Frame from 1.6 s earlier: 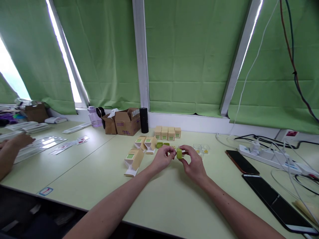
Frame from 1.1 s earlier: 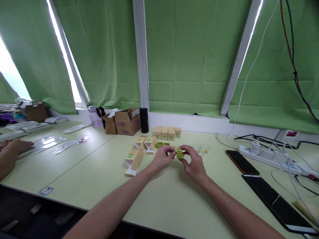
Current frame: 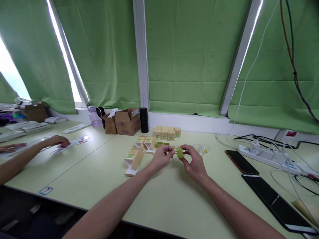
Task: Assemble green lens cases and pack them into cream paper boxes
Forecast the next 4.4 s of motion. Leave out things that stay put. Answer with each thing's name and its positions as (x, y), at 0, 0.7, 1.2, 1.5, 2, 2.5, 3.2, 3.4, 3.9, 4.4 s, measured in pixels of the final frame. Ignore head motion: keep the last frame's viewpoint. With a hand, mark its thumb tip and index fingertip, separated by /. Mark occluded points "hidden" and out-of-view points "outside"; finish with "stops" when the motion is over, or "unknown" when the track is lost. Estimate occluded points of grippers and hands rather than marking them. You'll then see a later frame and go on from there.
left hand: (175, 152)/(174, 156) (171, 149)/(173, 147) (177, 158)/(179, 147) (177, 157)/(179, 147) (176, 156)/(179, 147) (177, 155)/(179, 146) (176, 151)/(176, 146) (175, 148)/(174, 150) (174, 146)/(175, 155) (176, 156)/(178, 144)

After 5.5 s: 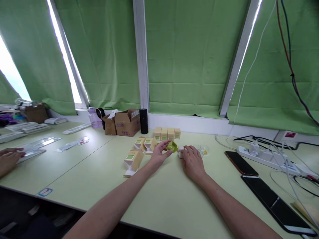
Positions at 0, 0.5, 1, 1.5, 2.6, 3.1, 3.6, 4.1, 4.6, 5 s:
green case lid: (171, 147) (171, 146) (171, 146) (172, 147) (175, 149) (176, 151) (176, 152) (177, 152) (178, 151) (175, 147)
white lens holder insert: (180, 154) (182, 150) (186, 147) (185, 149) (182, 150) (181, 152) (181, 153) (181, 152) (182, 152) (178, 150)
left hand: (174, 151)/(172, 141) (173, 150)/(171, 141) (172, 148)/(172, 140) (173, 149)/(173, 142) (174, 148)/(174, 143) (177, 152)/(176, 146) (178, 155)/(176, 148) (181, 159)/(178, 147) (179, 157)/(181, 145) (177, 153)/(176, 141)
right hand: (186, 159)/(180, 151) (184, 153)/(182, 148) (189, 147)/(185, 147) (185, 151)/(185, 144) (182, 150)/(182, 147) (180, 152)/(180, 150) (180, 152)/(178, 147) (180, 151)/(179, 148) (181, 151)/(181, 151) (179, 154)/(181, 150)

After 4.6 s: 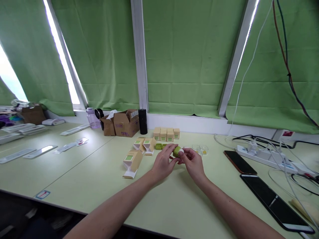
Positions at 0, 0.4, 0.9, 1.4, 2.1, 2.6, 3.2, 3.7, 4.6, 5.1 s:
left hand: (178, 157)/(180, 145) (176, 153)/(176, 141) (179, 154)/(180, 146) (179, 153)/(180, 147) (178, 152)/(178, 146) (181, 155)/(180, 147) (181, 155)/(181, 147) (178, 151)/(178, 146) (172, 154)/(178, 145) (177, 155)/(177, 145)
right hand: (180, 151)/(181, 151) (178, 155)/(180, 150) (181, 158)/(176, 149) (181, 158)/(175, 150) (181, 157)/(174, 148) (180, 158)/(175, 150) (180, 158)/(174, 150) (180, 158)/(177, 146) (183, 149)/(181, 148) (187, 148)/(182, 155)

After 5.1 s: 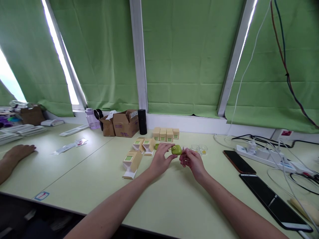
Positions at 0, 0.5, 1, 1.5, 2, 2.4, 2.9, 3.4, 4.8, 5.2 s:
green case lid: (176, 150) (173, 146) (170, 144) (168, 143) (167, 142) (169, 143) (171, 145) (173, 148) (175, 152) (176, 152)
white lens holder insert: hidden (175, 150) (173, 148) (171, 145) (170, 145) (171, 147) (173, 149) (175, 151) hidden hidden
clear case base with yellow sticker: hidden hidden (195, 154) (180, 155) (181, 156) (177, 157) stops
left hand: (176, 155)/(176, 145) (174, 147)/(175, 152) (171, 145)/(172, 151) (168, 143)/(170, 148) (167, 143)/(170, 147) (169, 145)/(171, 149) (171, 146)/(173, 151) (172, 148)/(174, 153) (177, 152)/(177, 151) (176, 152)/(175, 147)
right hand: (186, 148)/(181, 155) (186, 149)/(185, 151) (202, 159)/(198, 156) (182, 155)/(184, 157) (185, 154)/(183, 147) (176, 159)/(180, 150) (177, 158)/(181, 149) (177, 157)/(181, 149) (178, 157)/(180, 148) (178, 157)/(179, 147)

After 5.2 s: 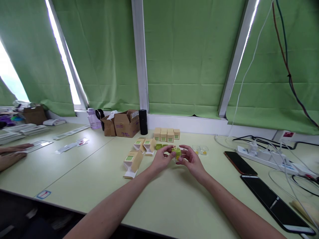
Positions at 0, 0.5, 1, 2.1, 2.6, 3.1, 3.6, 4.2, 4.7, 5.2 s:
green case lid: (177, 152) (178, 150) (179, 150) (181, 148) (183, 148) (180, 148) (176, 150) (173, 151) (173, 154) (175, 159)
small gold ring handle: (175, 148) (178, 146) (178, 146) hidden hidden hidden hidden (168, 151) (171, 152) (174, 157)
clear case base with yellow sticker: (178, 157) (178, 155) (179, 155) (180, 152) (183, 152) (181, 152) (180, 154) (178, 151) (176, 156) (175, 165)
left hand: (177, 152)/(175, 148) (179, 159)/(174, 145) (179, 158)/(175, 147) (178, 158)/(175, 146) (177, 157)/(176, 147) (177, 155)/(175, 146) (179, 156)/(175, 144) (176, 159)/(174, 147) (175, 161)/(175, 149) (175, 166)/(177, 158)
right hand: (178, 157)/(180, 147) (181, 154)/(182, 146) (181, 154)/(181, 147) (186, 151)/(183, 146) (187, 150)/(184, 147) (186, 150)/(185, 145) (180, 155)/(185, 144) (187, 151)/(187, 144) (188, 150)/(189, 146) (186, 151)/(187, 148)

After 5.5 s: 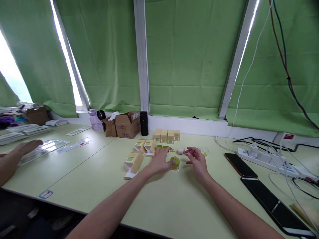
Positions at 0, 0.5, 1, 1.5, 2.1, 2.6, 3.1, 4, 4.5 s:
cream paper box with green label: (135, 163) (133, 171) (136, 180) (155, 167) (173, 141) (175, 145) (184, 153) (184, 148) (179, 145)
left hand: (174, 162)/(172, 149) (145, 157)/(142, 144) (145, 157)/(148, 146) (157, 174)/(153, 157) (174, 144)/(170, 135) (174, 146)/(169, 139) (182, 161)/(179, 146) (181, 157)/(175, 143) (176, 149)/(171, 143)
right hand: (187, 152)/(188, 149) (187, 151)/(187, 148) (186, 152)/(185, 149) (183, 155)/(182, 151) (184, 156)/(185, 144) (183, 157)/(179, 149) (184, 159)/(183, 146) (184, 158)/(189, 144) (184, 156)/(185, 148)

